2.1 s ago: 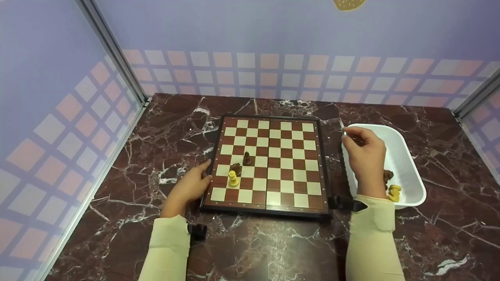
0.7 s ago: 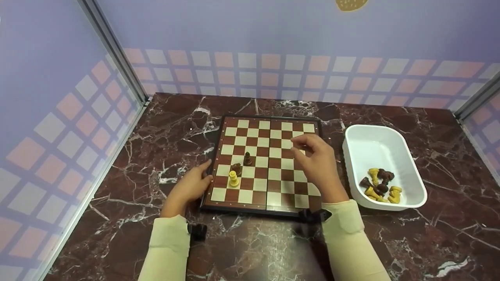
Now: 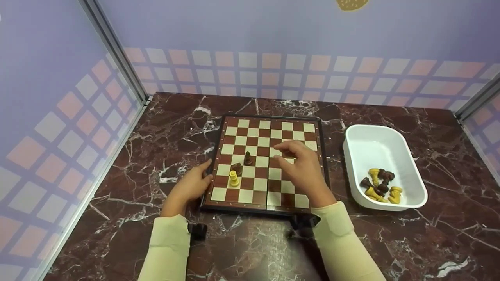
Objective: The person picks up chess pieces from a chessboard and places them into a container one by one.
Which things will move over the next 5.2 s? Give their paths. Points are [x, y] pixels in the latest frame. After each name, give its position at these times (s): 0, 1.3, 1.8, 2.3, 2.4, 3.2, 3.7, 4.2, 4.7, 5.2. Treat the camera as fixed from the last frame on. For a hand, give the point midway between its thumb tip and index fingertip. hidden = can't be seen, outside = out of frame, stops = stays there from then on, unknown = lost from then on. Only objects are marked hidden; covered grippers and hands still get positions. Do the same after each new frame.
yellow chess piece: [234, 179] [234, 179] [234, 179] [234, 179] [233, 180] [234, 177] [243, 170] [256, 160] [269, 151] [286, 143]
right hand: [272, 149] [247, 164] [238, 168] [230, 172] [229, 172] [230, 170] [239, 162] [252, 152] [268, 143] [286, 134]

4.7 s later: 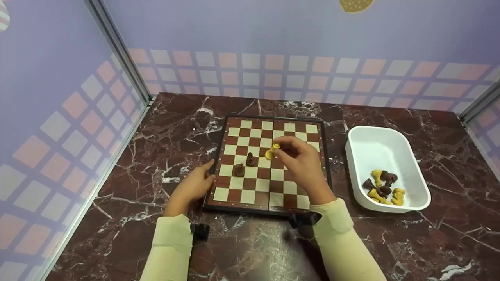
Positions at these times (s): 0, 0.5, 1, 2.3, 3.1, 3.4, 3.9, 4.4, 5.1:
yellow chess piece: [272, 151] [289, 144] [304, 138] [351, 131] [373, 134] [375, 135] [377, 138] [361, 164] [361, 164]
right hand: [271, 144] [289, 135] [306, 129] [354, 123] [374, 124] [377, 126] [377, 128] [378, 127] [364, 127]

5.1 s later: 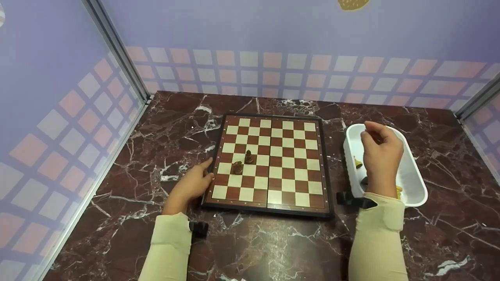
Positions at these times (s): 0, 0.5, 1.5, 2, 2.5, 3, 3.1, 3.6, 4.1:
right hand: [362, 124] [339, 124] [306, 129] [292, 134] [280, 139] [270, 142] [268, 143] [257, 147] [249, 150]

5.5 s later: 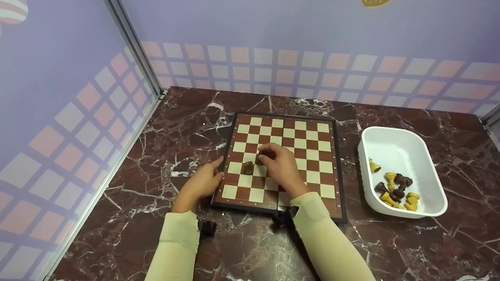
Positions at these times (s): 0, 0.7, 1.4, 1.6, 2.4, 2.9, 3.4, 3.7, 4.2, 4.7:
slender dark brown chess piece: [259, 158] [268, 152] [283, 143] [291, 139] [311, 135] [325, 134] [343, 133] [354, 133] [365, 132] [373, 134]
right hand: [257, 149] [265, 142] [281, 133] [287, 130] [310, 123] [325, 122] [344, 122] [354, 121] [365, 121] [374, 122]

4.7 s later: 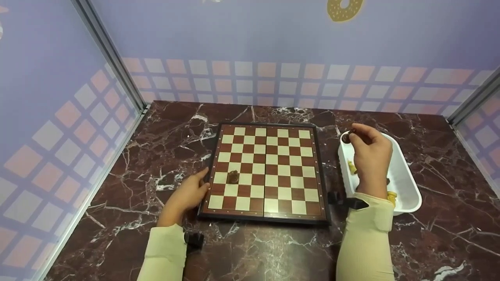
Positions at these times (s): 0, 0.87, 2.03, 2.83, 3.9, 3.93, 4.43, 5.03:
slender dark brown chess piece: [348, 137] [361, 140] [353, 165] stops
right hand: [349, 126] [361, 129] [350, 127] [329, 127] [294, 132] [292, 132] [279, 138] [262, 146]

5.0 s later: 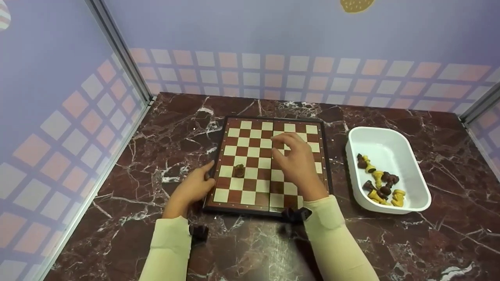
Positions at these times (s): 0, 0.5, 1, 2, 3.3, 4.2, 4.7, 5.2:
stout dark brown chess piece: [239, 170] [239, 170] [239, 170] [238, 171] [262, 155] [307, 136] [327, 133] [342, 132]
right hand: [269, 140] [253, 148] [241, 156] [233, 165] [258, 146] [307, 126] [327, 123] [345, 122]

